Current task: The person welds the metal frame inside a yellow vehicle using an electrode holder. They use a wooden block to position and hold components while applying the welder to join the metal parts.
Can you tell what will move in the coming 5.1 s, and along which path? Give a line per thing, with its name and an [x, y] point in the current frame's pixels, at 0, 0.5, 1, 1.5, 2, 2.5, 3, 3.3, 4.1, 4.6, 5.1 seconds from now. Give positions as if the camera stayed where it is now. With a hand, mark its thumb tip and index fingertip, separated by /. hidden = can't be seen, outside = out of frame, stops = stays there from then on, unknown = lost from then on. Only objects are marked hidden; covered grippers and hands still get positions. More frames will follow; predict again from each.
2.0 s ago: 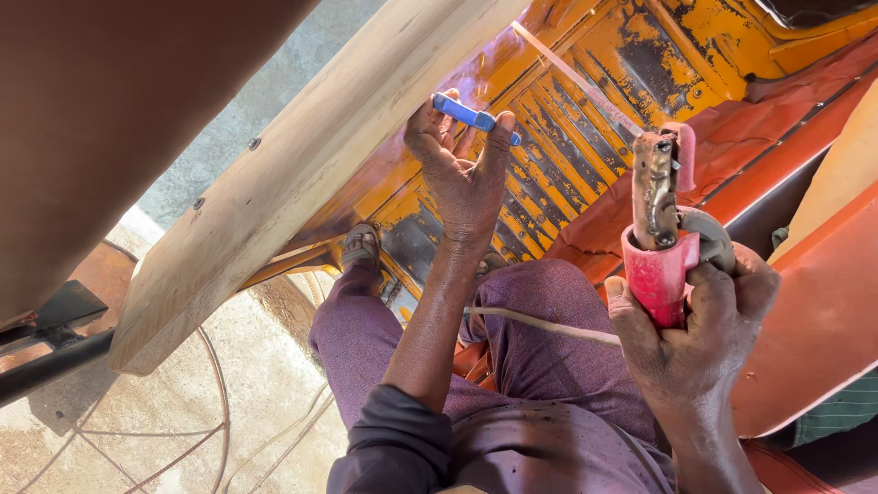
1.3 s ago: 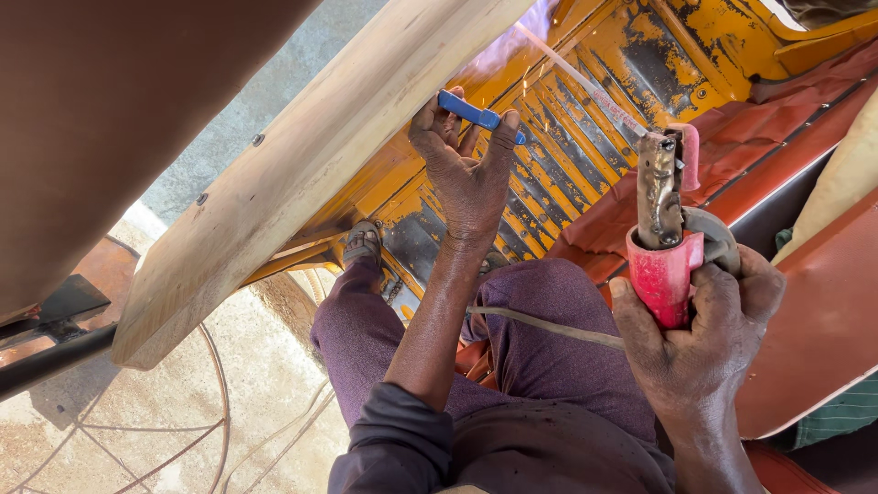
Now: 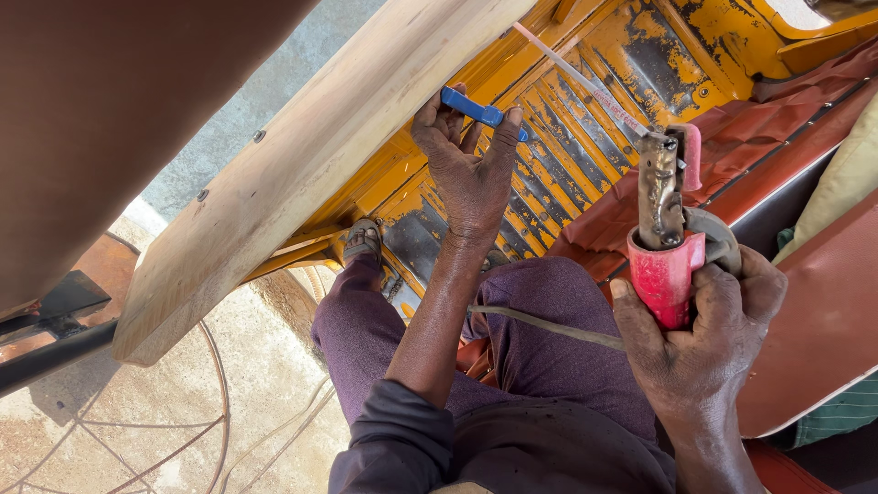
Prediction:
red-handled electrode holder with welding rod: [663, 255] [662, 243] [728, 256] [742, 312] [649, 245] [641, 251] [675, 274] [673, 278] [661, 260] stops
blue-handled pliers: [473, 108] [473, 103] [469, 148] [439, 200] [598, 254] [545, 239] [526, 212] [515, 196] [552, 220] [577, 235] [557, 218]
left hand: [513, 121]/[441, 93] [512, 117]/[439, 89] [494, 148]/[445, 116] [426, 188]/[422, 188] [512, 286]/[513, 290] [550, 284]/[519, 251] [506, 197]/[493, 206] [522, 203]/[513, 200] [553, 214]/[549, 201] [566, 210]/[560, 211] [589, 223]/[585, 229]
right hand: [615, 287]/[676, 264] [616, 275]/[676, 255] [657, 276]/[707, 268] [755, 324]/[720, 319] [645, 250]/[615, 246] [618, 256]/[604, 254] [660, 267]/[639, 275] [654, 260]/[632, 270] [645, 256]/[622, 266] stops

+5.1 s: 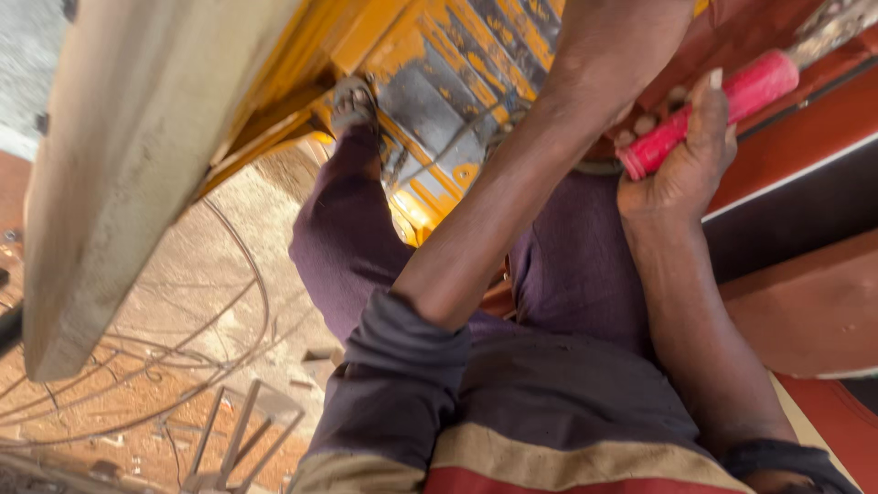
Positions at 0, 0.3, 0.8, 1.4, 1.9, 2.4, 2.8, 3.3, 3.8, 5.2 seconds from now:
red-handled electrode holder with welding rod: [761, 81] [750, 86] [743, 87] [745, 60] [745, 92] [737, 95] [730, 111] [730, 129] [705, 176] [579, 336]
blue-handled pliers: [584, 25] [568, 6] outside outside outside [550, 32] [526, 31] outside outside [833, 398]
left hand: [640, 31]/[630, 45] [625, 28]/[623, 50] [629, 9]/[626, 37] [708, 1]/outside [628, 8]/[622, 35] [591, 94]/[566, 89] [530, 91]/[492, 62] [604, 69]/[570, 28] [536, 64]/[515, 16] [564, 401]/[562, 373]
right hand: [722, 82]/[688, 97] [717, 81]/[685, 97] [709, 79]/[683, 93] [692, 86]/[673, 86] [691, 87]/[676, 93] [700, 75]/[686, 81] [700, 105]/[672, 109] [705, 131]/[674, 128] [681, 183]/[658, 167] [630, 406]/[623, 394]

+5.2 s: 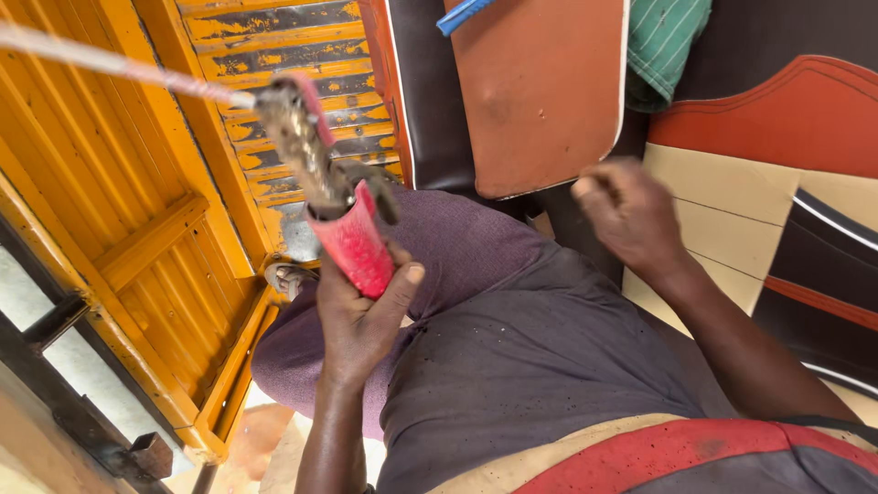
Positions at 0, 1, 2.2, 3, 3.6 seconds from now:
red-handled electrode holder with welding rod: [340, 222] [454, 410] [391, 149] [626, 369] hidden
short rusty square metal tube: hidden [510, 423] [206, 204] [142, 420] outside
left hand: [414, 265]/[389, 250] [512, 475]/[473, 424] [230, 252]/[177, 203] [92, 480]/[120, 360] outside
right hand: [580, 184]/[588, 178] [550, 446]/[530, 350] [400, 173]/[382, 173] [568, 443]/[547, 324] unknown

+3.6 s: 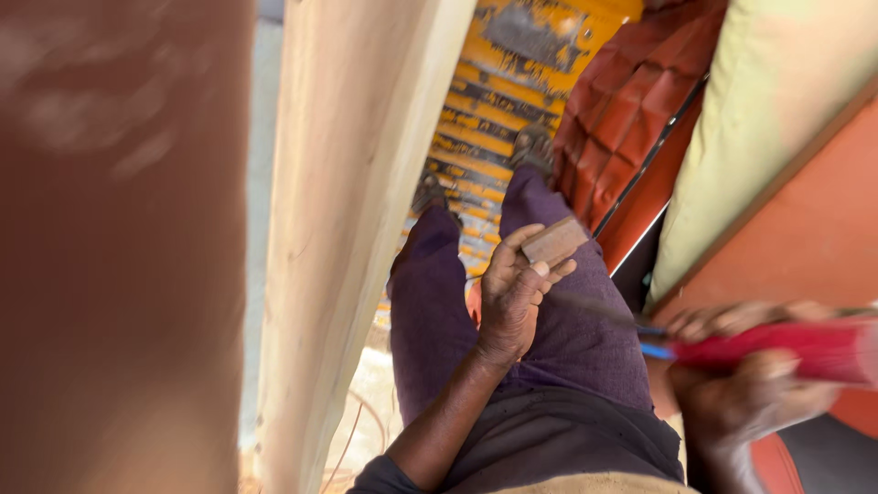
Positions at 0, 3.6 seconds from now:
red-handled electrode holder with welding rod: [830, 351] [720, 264]
right hand: [786, 365]/[786, 322] [665, 288]/[685, 258]

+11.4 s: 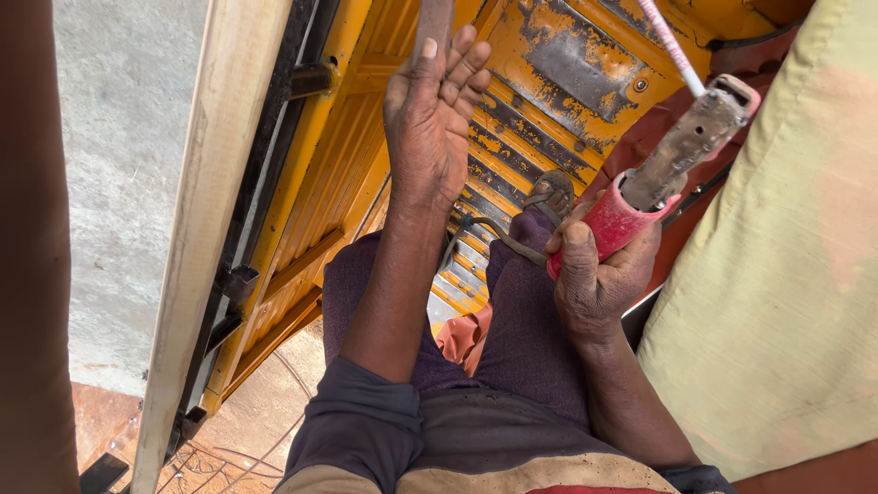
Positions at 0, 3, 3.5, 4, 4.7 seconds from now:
red-handled electrode holder with welding rod: [631, 209] [695, 213] [681, 208] [689, 214] [714, 194]
right hand: [576, 231]/[607, 197] [612, 219]/[683, 210] [596, 210]/[641, 215] [620, 213]/[649, 214] [628, 217]/[667, 209]

